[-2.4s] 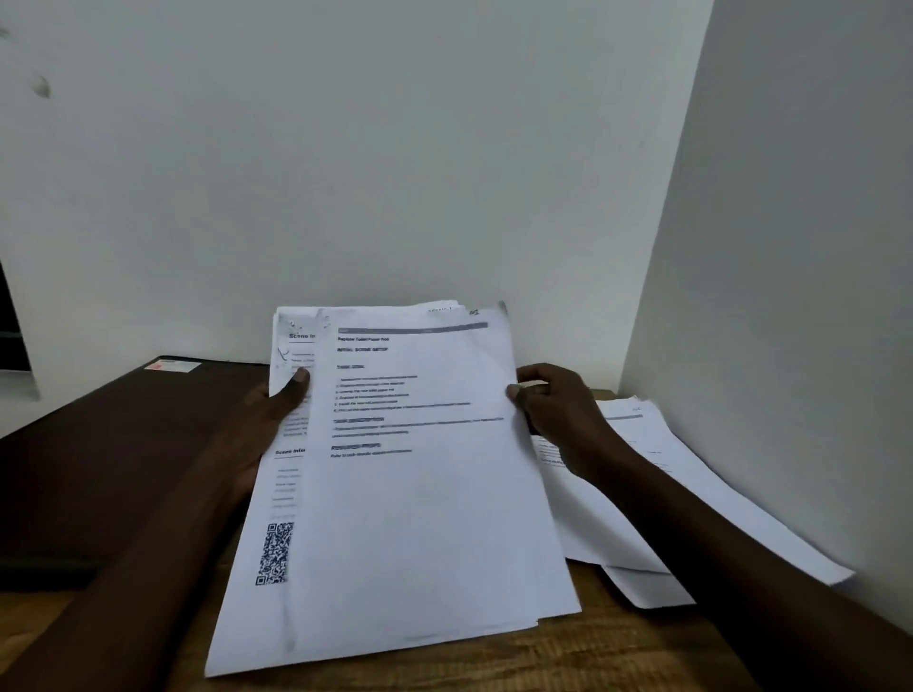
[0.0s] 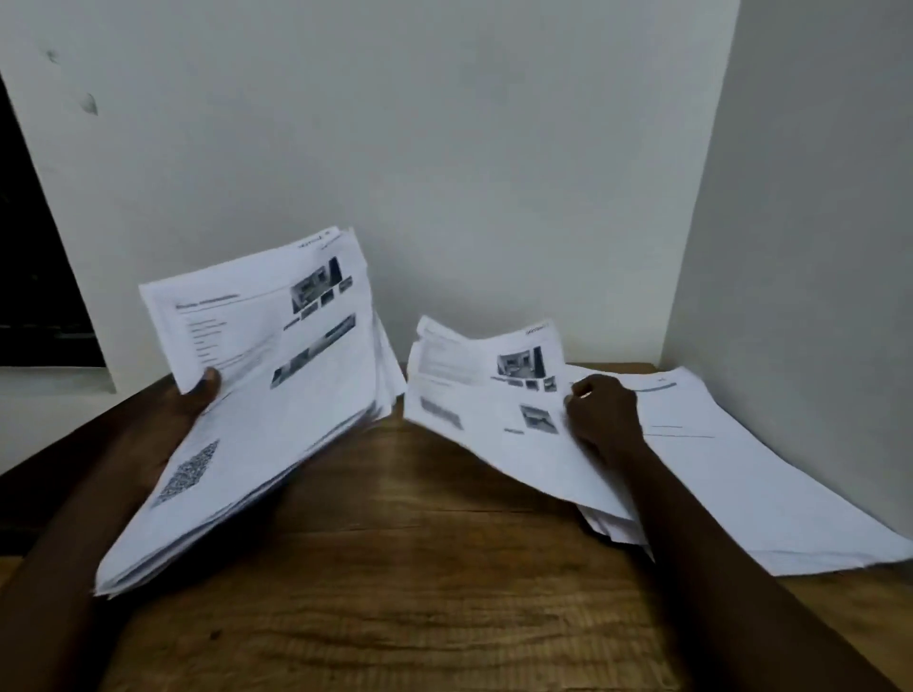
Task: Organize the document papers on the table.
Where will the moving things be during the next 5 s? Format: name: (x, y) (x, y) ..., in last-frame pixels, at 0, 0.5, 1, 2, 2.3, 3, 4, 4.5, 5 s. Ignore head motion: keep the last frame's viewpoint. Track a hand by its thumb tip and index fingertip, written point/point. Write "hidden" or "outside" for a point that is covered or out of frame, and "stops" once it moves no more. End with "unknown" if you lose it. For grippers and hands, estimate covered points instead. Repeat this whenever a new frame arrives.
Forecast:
stack of mixed printed papers: hidden hidden (368, 424) (388, 443) (386, 457) hidden (381, 435) (339, 467) (349, 398)
sheet with photos and QR code: (499, 407) (487, 530) (520, 496) (552, 526) stops
sheet with photos and QR code: hidden hidden (369, 416) (391, 435) (412, 414) (512, 389) (554, 502) hidden hidden
sheet with photos and QR code: hidden hidden hidden hidden hidden hidden (383, 425) (453, 403) (483, 483)
text sheet with grey header: hidden hidden hidden hidden hidden hidden hidden (321, 453) (347, 391)
right hand: (579, 398)/(571, 397) (513, 425)/(519, 424) (508, 402)/(509, 408) (457, 393)/(475, 379) (496, 371)/(493, 378) (563, 386)/(563, 390) (463, 373)/(466, 385) (536, 368)/(529, 384) (547, 420)/(551, 423)

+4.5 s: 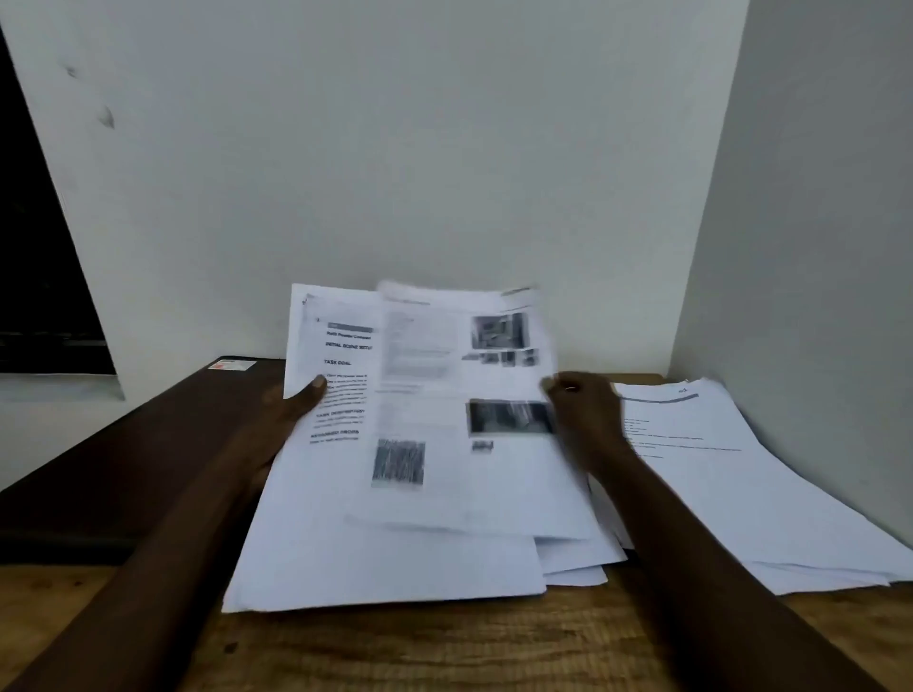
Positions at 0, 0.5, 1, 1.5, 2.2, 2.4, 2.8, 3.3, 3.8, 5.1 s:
stack of mixed printed papers: (349, 478) (357, 408) (394, 442) (402, 454) (475, 432) (482, 431) (480, 416) (447, 410) stops
sheet with photos and QR code: (464, 414) (493, 494) (565, 526) stops
text sheet with grey header: (335, 464) (357, 401) (391, 439) (398, 453) (217, 495) (215, 507) (145, 514) (145, 514) (145, 514) hidden
text sheet with grey header: hidden hidden hidden hidden (463, 438) (468, 439) (470, 418) (438, 401) (422, 407) (157, 511)
left hand: (330, 382)/(353, 375) (275, 372)/(295, 387) (317, 374)/(345, 368) (329, 392)/(334, 379) (184, 426)/(165, 418) (180, 442)/(150, 408) (382, 343)/(362, 362) (365, 379)/(372, 373) (349, 368)/(361, 377) (211, 381)/(176, 376)
right hand: (546, 379)/(539, 394) (557, 431)/(561, 434) (494, 346)/(454, 382) (465, 379)/(445, 382) (530, 372)/(529, 372) (535, 373)/(536, 375) (533, 358)/(534, 358) (524, 366)/(513, 362) (524, 361)/(510, 367) (515, 368)/(505, 369)

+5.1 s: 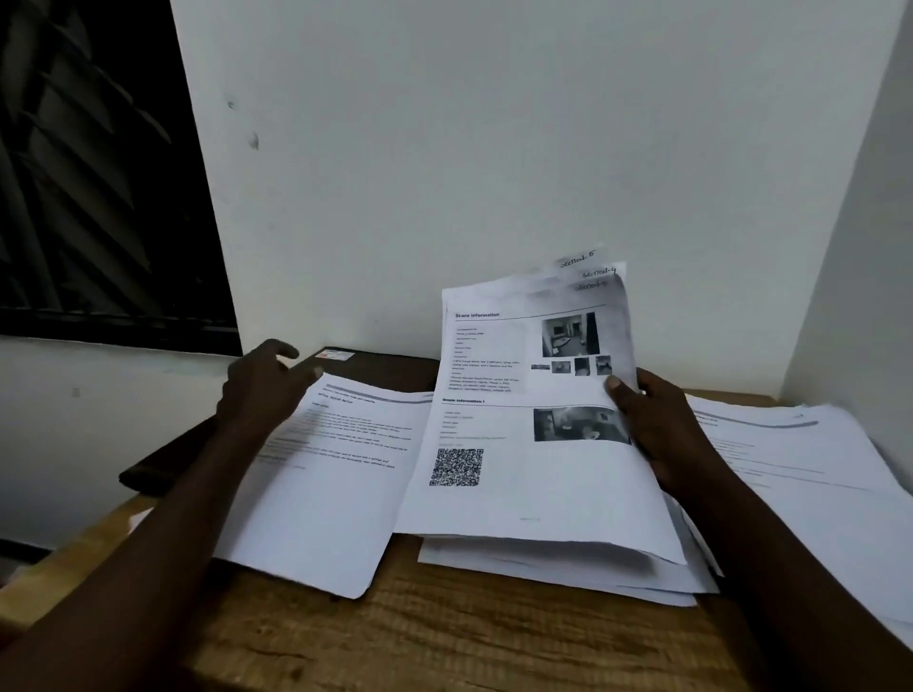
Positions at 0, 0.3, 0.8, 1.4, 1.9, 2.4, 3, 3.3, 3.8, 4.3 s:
stack of mixed printed papers: (531, 414) (542, 397) (566, 407) (673, 322) (545, 413) (532, 408) (542, 416) (556, 400) (535, 403) (514, 408)
sheet with photos and QR code: (528, 414) (538, 398) (512, 391) (516, 457) hidden hidden hidden hidden hidden hidden
text sheet with grey header: hidden hidden hidden (667, 329) (554, 417) (501, 404) (286, 452) (307, 478) (241, 476) (241, 476)
text sheet with grey header: hidden hidden hidden hidden hidden hidden (536, 416) (549, 400) (535, 402) (495, 400)
left hand: (326, 366)/(299, 359) (503, 393)/(479, 374) (438, 360)/(440, 372) (466, 410)/(461, 401) (446, 332)/(489, 350) (413, 327)/(417, 343) (278, 383)/(255, 404) (295, 409)/(267, 410) (462, 357)/(447, 360) (415, 350)/(422, 358)
right hand: (607, 374)/(596, 374) (622, 357)/(610, 358) (636, 372)/(626, 361) (740, 351)/(740, 359) (625, 365)/(625, 358) (619, 365)/(600, 368) (614, 370)/(603, 381) (632, 365)/(623, 379) (618, 359)/(601, 366) (603, 362)/(580, 361)

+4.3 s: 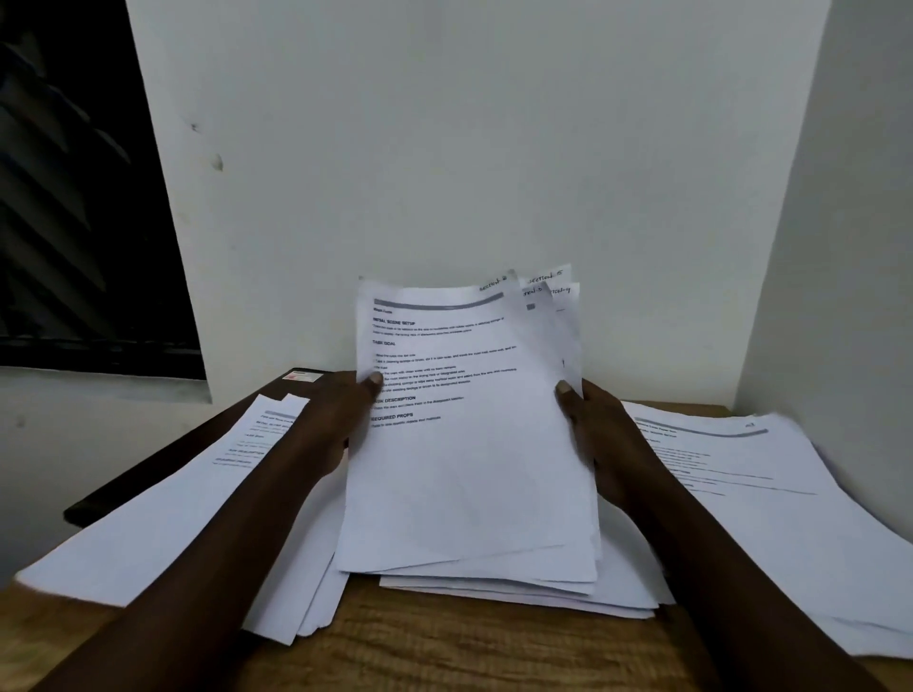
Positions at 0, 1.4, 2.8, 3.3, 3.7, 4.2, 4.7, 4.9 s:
text sheet with grey header: (456, 421) (177, 501) hidden hidden hidden hidden hidden hidden
text sheet with grey header: hidden (469, 424) (230, 497) stops
sheet with photos and QR code: hidden hidden (493, 431) (649, 385) (512, 496) hidden hidden hidden
sheet with photos and QR code: hidden hidden (389, 349) (437, 404) (473, 445) (513, 492) (522, 515) (522, 515)
left hand: (378, 373)/(386, 380) (403, 401)/(376, 403) (394, 378)/(421, 382) unknown
right hand: (561, 381)/(540, 379) (576, 372)/(557, 385) (567, 393)/(571, 370) (660, 412)/(660, 409) (594, 450)/(592, 438) (628, 407)/(626, 416) (610, 418)/(607, 421) (611, 416)/(601, 410)

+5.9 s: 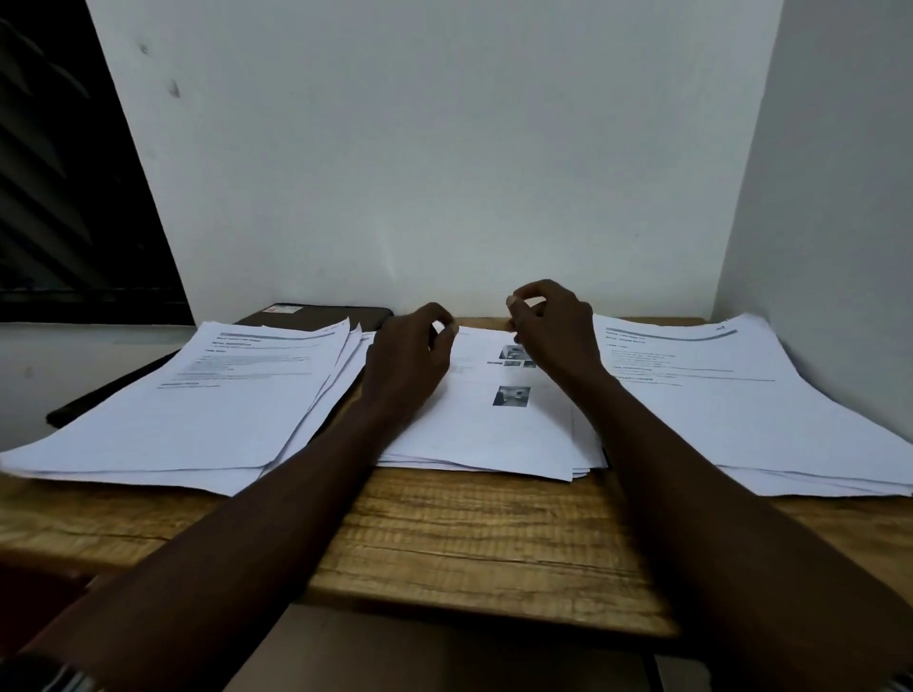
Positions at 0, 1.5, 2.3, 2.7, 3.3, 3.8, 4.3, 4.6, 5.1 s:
text sheet with grey header: (214, 392) (253, 395) (359, 132) (408, 227) (414, 311) (416, 417) (419, 417) (410, 414) (407, 406)
stack of text sheets: (221, 402) (254, 404) (359, 137) (408, 230) (415, 318) (417, 420) (420, 420) (420, 417) (415, 412)
left hand: (452, 322)/(452, 324) (230, 344)/(208, 338) (333, 123)/(336, 106) (374, 177)/(378, 163) (366, 248)/(390, 247) (368, 322)/(381, 316) (366, 320)/(378, 315) (361, 322)/(375, 315) (351, 318)/(367, 309)
right hand: (512, 294)/(511, 298) (291, 375)/(327, 371) (464, 149)/(453, 109) (490, 154)/(483, 138) (473, 222)/(455, 230) (490, 341)/(486, 339) (499, 333)/(506, 340) (482, 316)/(508, 334) (492, 288)/(491, 285)

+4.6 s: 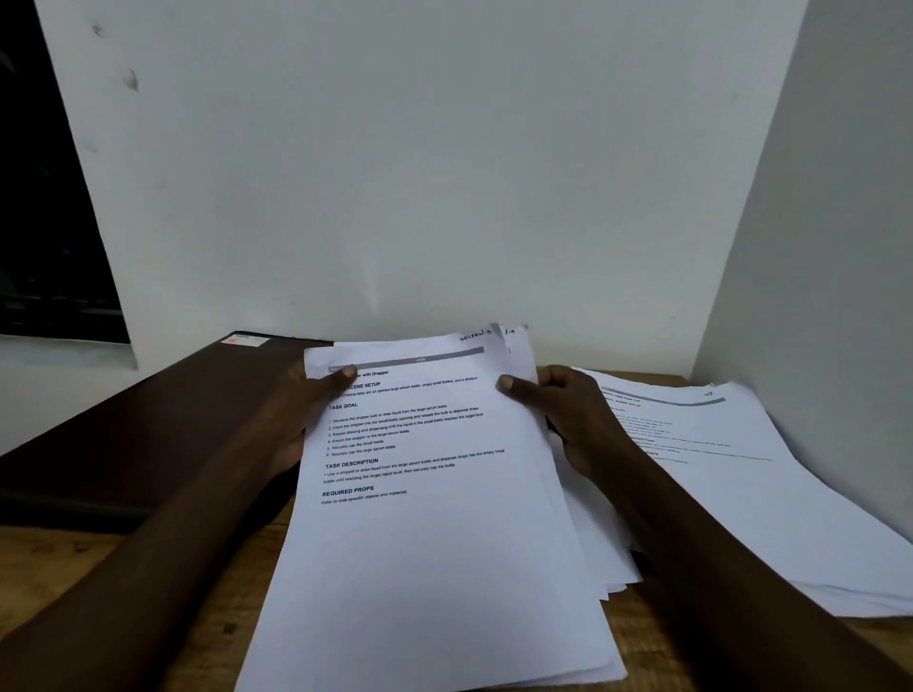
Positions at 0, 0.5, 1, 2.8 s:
stack of text sheets: (431, 502) (428, 497) (430, 501) (72, 448)
left hand: (356, 377)/(369, 366) (344, 372)/(359, 359) (343, 371)/(361, 358) (75, 311)/(95, 305)
right hand: (496, 383)/(521, 401) (509, 353)/(506, 349) (491, 379)/(502, 404) (357, 381)/(338, 363)

